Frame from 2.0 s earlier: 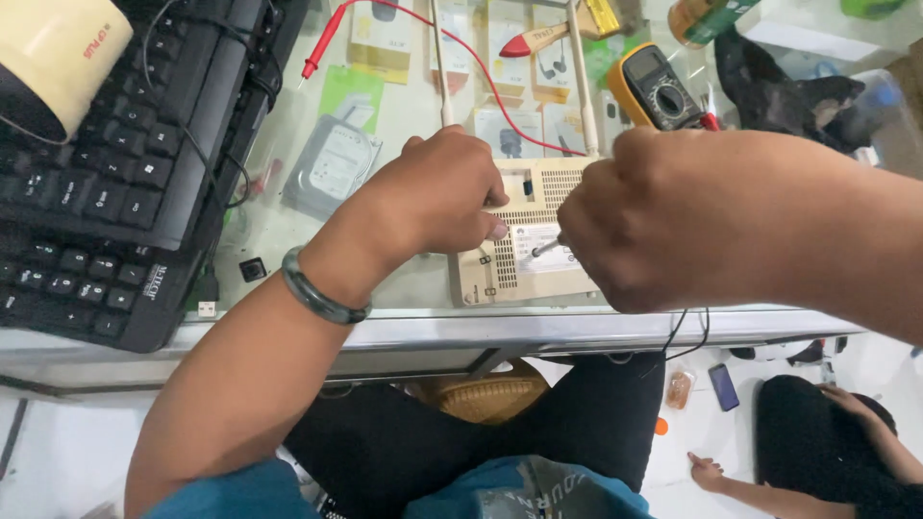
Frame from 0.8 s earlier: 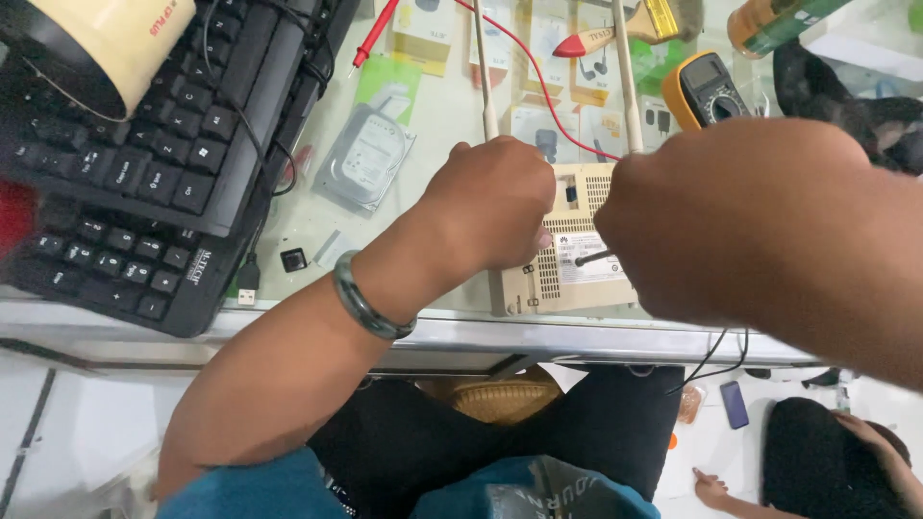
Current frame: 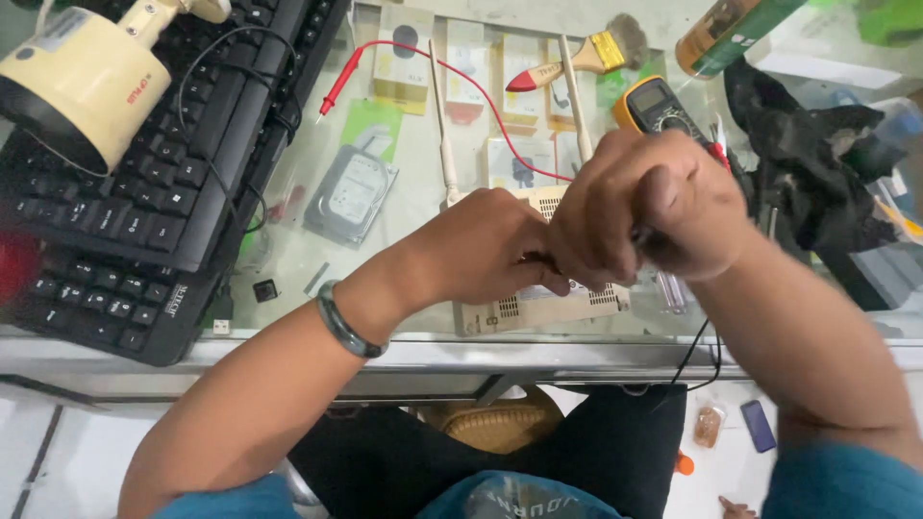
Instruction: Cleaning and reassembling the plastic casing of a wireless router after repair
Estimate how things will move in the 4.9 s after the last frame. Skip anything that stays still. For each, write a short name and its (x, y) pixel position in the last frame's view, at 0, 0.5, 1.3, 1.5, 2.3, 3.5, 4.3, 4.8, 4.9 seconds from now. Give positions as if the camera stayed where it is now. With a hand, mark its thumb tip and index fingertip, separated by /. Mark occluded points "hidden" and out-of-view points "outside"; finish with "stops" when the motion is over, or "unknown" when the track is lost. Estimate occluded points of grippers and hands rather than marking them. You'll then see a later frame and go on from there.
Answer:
beige wireless router with two antennas: (537, 262) (543, 247) (559, 257) (565, 257) (553, 257) (555, 251) (552, 252) (562, 240) (564, 239)
translucent gray screwdriver handle: (642, 235) (650, 219) (659, 199) (657, 208) (627, 227) (661, 213) (624, 249) (632, 239) (634, 236)
left hand: (559, 276)/(558, 285) (552, 263)/(527, 270) (573, 260)/(548, 280) (581, 271)/(564, 283) (554, 291)/(568, 266) (547, 272)/(536, 276) (528, 265)/(530, 275) (554, 259)/(555, 261) (559, 268)/(573, 256)
right hand: (659, 197)/(612, 264) (683, 184)/(609, 267) (689, 165)/(626, 248) (712, 167)/(615, 252) (641, 260)/(572, 223) (644, 239)/(630, 200) (595, 281)/(615, 223) (672, 254)/(617, 239) (669, 242)/(612, 242)

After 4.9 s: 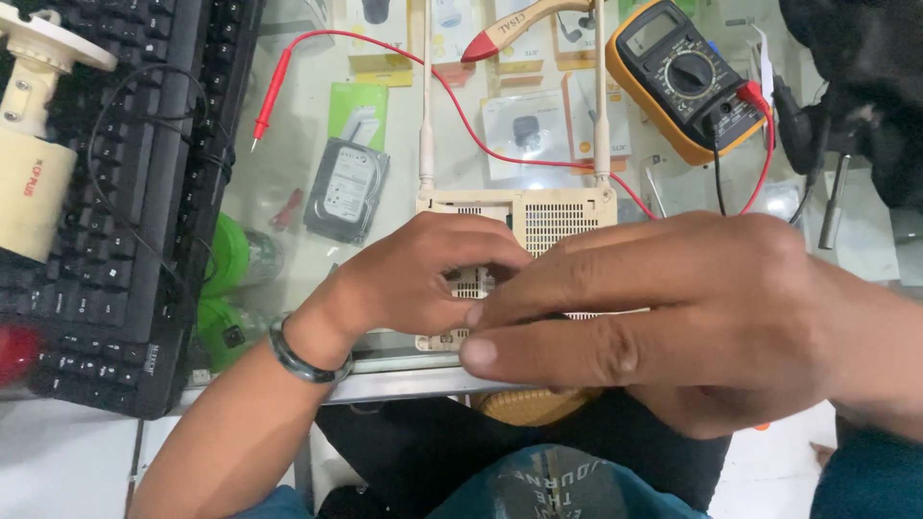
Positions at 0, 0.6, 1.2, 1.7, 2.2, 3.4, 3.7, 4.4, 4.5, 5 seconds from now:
translucent gray screwdriver handle: (520, 334) (524, 323) (537, 280) (533, 290) (518, 281) (546, 320) (549, 318) (561, 324) stops
left hand: (512, 302)/(528, 285) (500, 287)/(518, 263) (501, 286)/(525, 294) (489, 296)/(479, 305) (496, 300)/(493, 305) (484, 289)/(480, 293) (500, 292)/(492, 307) (520, 291)/(511, 307) (503, 285)/(501, 304) (511, 293)/(510, 307)
right hand: (559, 349)/(476, 359) (554, 316)/(472, 271) (542, 328)/(468, 229) (516, 355)/(496, 291) (513, 356)/(530, 277) (554, 376)/(488, 313) (634, 258)/(510, 317) (584, 252)/(531, 286) (571, 274)/(525, 281) (563, 295)/(532, 280)

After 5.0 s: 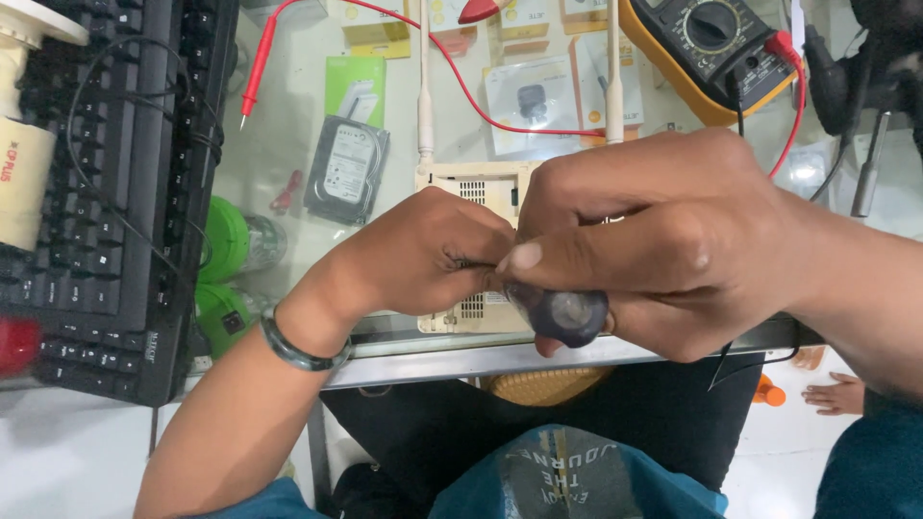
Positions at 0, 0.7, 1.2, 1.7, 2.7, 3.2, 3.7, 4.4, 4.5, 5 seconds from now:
beige wireless router with two antennas: (516, 248) (528, 249) (527, 253) (526, 256) (526, 256) (526, 256) (526, 256) (487, 140) (480, 136) (496, 124)
translucent gray screwdriver handle: (565, 311) (887, 13) (582, 53) (503, 96) (637, 7) (554, 94) outside outside stops
metal screwdriver shaft with black collar: hidden (562, 258) (562, 258) (687, 371) (380, 35) (453, 90) outside outside stops
left hand: (513, 273)/(512, 288) (494, 241)/(513, 156) (584, 322)/(612, 293) (651, 357)/(705, 360) (355, 50)/(314, 40) (444, 95)/(427, 77) (440, 127)/(372, 83) (312, 19)/outside (282, 13)/outside (322, 47)/outside
right hand: (566, 274)/(530, 259) (863, 49)/(798, 58) (569, 66)/outside (524, 93)/(497, 48) (634, 37)/outside (548, 123)/(542, 69) outside (622, 60)/outside (594, 62)/outside (609, 62)/outside

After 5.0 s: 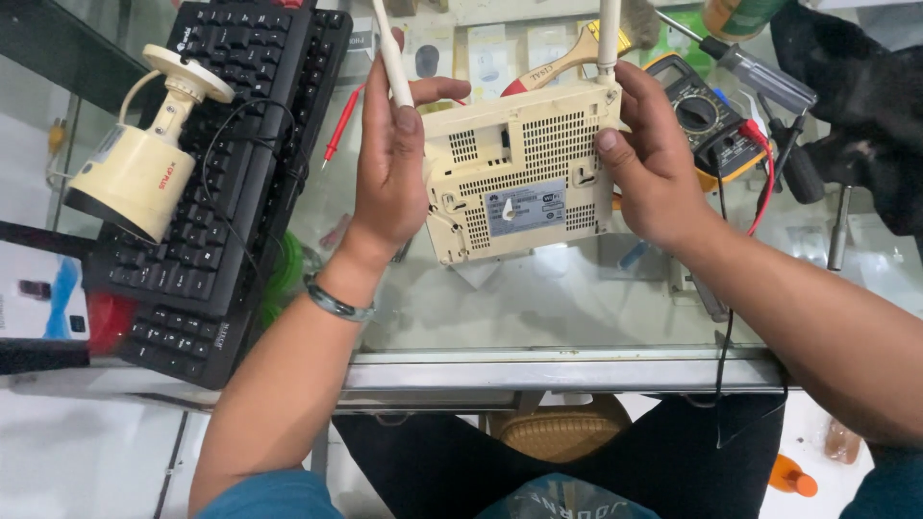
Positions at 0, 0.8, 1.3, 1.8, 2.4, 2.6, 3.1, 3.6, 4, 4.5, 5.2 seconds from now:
beige wireless router with two antennas: (519, 173) (523, 183) (507, 176) (502, 161) (531, 156) (539, 144) (571, 143) (565, 152) (559, 154) (556, 143) (543, 147)
black cleaning cloth: (858, 115) (858, 115) (858, 115) (866, 119) (592, 171) (607, 163) (609, 170) (612, 150) (609, 174) (566, 202) (572, 170)
left hand: (406, 111)/(399, 38) (394, 131)/(432, 85) (377, 101)/(413, 100) (368, 113)/(419, 109) (427, 148)/(454, 157) (464, 165)/(473, 177) (457, 176)/(468, 195) (447, 162)/(459, 182) (446, 176)/(457, 192) (436, 169)/(456, 187) (402, 162)/(442, 177)
right hand: (605, 134)/(608, 68) (617, 136)/(617, 65) (747, 49)/(738, 5) (880, 86)/outside (548, 224)/(557, 203) (524, 221)/(543, 180) (559, 230)/(540, 235) (555, 225)/(539, 196) (552, 226)/(528, 208) (506, 284)/(493, 259) (532, 257)/(526, 235)

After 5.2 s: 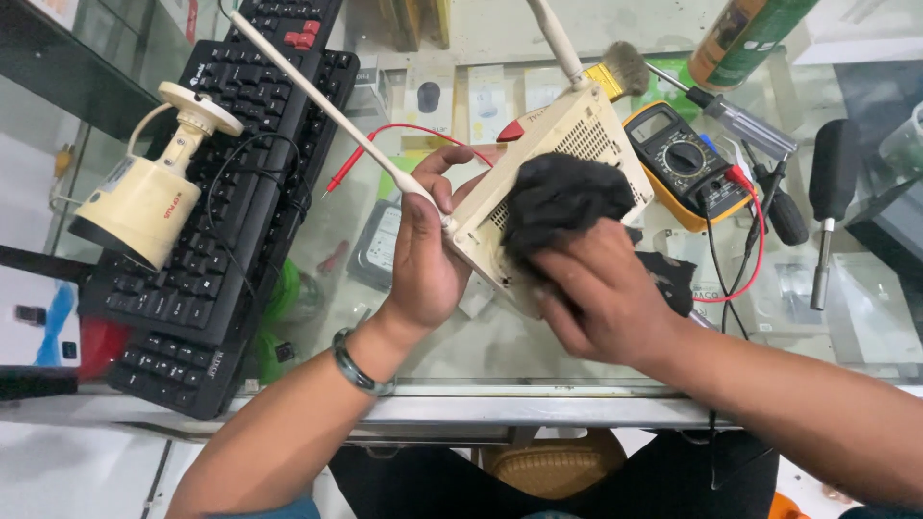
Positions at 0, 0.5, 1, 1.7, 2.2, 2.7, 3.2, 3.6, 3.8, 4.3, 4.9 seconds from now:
beige wireless router with two antennas: (545, 185) (510, 165) (495, 170) (512, 168) (500, 157) (504, 164) (498, 160) (498, 158) (492, 155) (514, 183) (503, 204)
black cleaning cloth: (574, 209) (535, 266) (573, 192) (510, 243) (555, 193) (638, 163) (593, 203) (536, 231) (600, 182) (655, 139) (570, 152)
left hand: (410, 197)/(448, 212) (357, 161)/(395, 173) (428, 156)/(396, 152) (454, 175)/(398, 180) (440, 168)/(386, 174) (442, 169)/(391, 176) (430, 166)/(388, 177) (424, 157)/(378, 173) (426, 158)/(381, 170) (453, 171)/(401, 167) (470, 175)/(415, 149)
right hand: (534, 291)/(528, 269) (508, 350)/(515, 324) (573, 251)/(555, 209) (501, 331)/(501, 283) (521, 293)/(519, 223) (553, 247)/(566, 170) (545, 294)/(544, 215) (552, 314)/(541, 266) (559, 262)/(563, 183) (620, 171)/(645, 128) (535, 257)/(531, 216)

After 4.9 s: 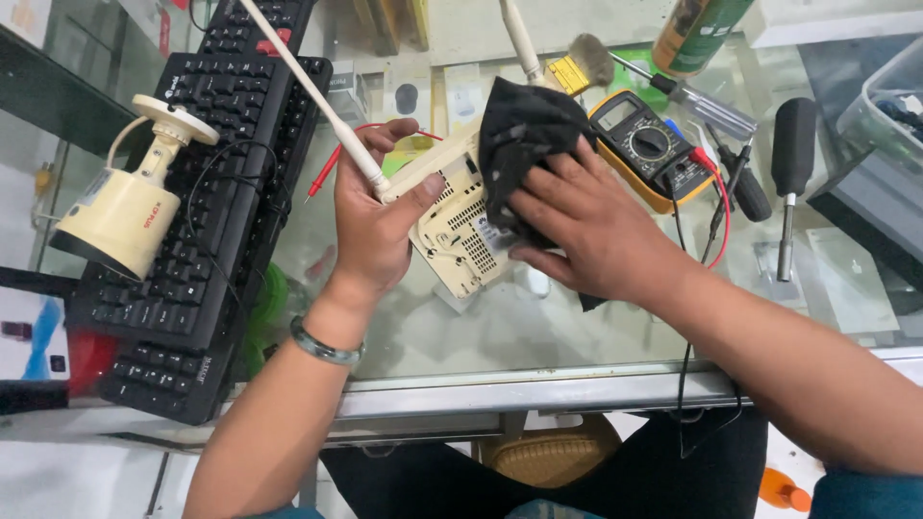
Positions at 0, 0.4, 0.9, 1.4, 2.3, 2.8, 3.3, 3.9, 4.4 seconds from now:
beige wireless router with two antennas: (473, 199) (476, 174) (492, 174) (526, 190) (519, 213) (516, 218) (520, 207) (506, 199) (495, 198)
black cleaning cloth: (531, 144) (593, 201) (584, 180) (599, 212) (597, 247) (601, 254) (602, 242) (695, 136) (564, 180)
left hand: (438, 172)/(384, 150) (425, 167)/(370, 143) (470, 211)/(432, 200) (478, 283)/(458, 245) (374, 236)/(427, 248) (379, 212)/(404, 208) (424, 281)/(420, 165) (461, 236)/(470, 181) (485, 236)/(480, 174)
right hand: (507, 249)/(500, 209) (613, 152)/(597, 128) (593, 176)/(592, 172) (628, 163)/(647, 133) (643, 135)/(629, 180) (621, 145)/(625, 129) (654, 115)/(638, 127) (844, 63)/(844, 71) (573, 226)/(553, 170)

